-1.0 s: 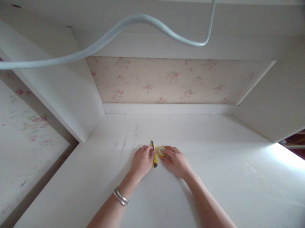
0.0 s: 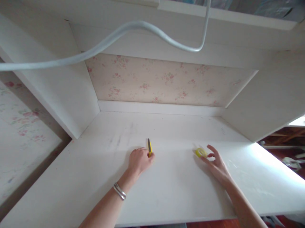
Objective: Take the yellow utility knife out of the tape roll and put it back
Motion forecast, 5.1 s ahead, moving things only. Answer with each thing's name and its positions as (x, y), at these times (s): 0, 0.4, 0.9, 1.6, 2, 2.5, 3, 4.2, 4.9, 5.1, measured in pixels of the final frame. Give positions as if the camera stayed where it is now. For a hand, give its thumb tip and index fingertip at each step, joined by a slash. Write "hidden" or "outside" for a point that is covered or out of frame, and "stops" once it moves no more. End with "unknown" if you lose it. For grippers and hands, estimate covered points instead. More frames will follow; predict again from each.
yellow utility knife: (150, 150) (190, 154) (193, 157) stops
left hand: (152, 153)/(149, 158) (195, 160)/(189, 160) (189, 158)/(181, 162) (146, 146)/(147, 156) stops
right hand: (204, 156)/(209, 147) (210, 154)/(212, 149) (213, 156)/(214, 158) (145, 145)/(146, 158) stops

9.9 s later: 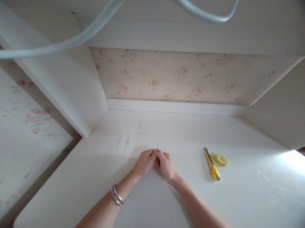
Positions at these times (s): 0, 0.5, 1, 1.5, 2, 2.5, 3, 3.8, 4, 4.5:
yellow utility knife: (212, 164) (212, 164) (212, 164) (212, 164) (212, 164) (212, 164) (203, 160) (127, 135) stops
yellowish tape roll: (222, 159) (222, 159) (222, 159) (222, 159) (222, 159) (222, 159) (222, 158) (144, 143) (133, 137) (130, 124)
yellowish tape roll: (221, 161) (221, 161) (221, 161) (221, 161) (221, 161) (221, 161) (221, 161) (144, 146) (134, 140) (129, 139)
left hand: (159, 149)/(159, 163) (158, 149)/(159, 163) (159, 149)/(159, 163) (158, 149)/(159, 163) (158, 150)/(158, 163) (216, 186)/(209, 177) (204, 170)/(206, 168) (126, 139)/(127, 136) (124, 140)/(125, 136) (129, 143)/(129, 136)
right hand: (156, 149)/(158, 164) (156, 150)/(158, 164) (156, 150)/(158, 164) (156, 149)/(158, 164) (157, 151)/(157, 166) (231, 176)/(230, 169) (222, 164)/(227, 153) (143, 149)/(146, 140) (132, 144)/(135, 135) (130, 128)/(134, 122)

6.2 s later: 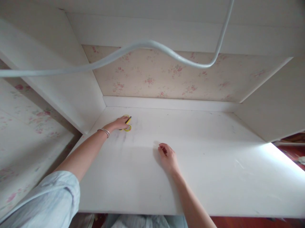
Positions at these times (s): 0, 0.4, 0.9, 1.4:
left hand: (128, 126)/(131, 120) (128, 125)/(129, 119) (150, 143)/(155, 145) (152, 145)/(155, 147)
right hand: (161, 148)/(159, 146) (161, 148)/(159, 147) (146, 146)/(143, 152) (149, 146)/(145, 156)

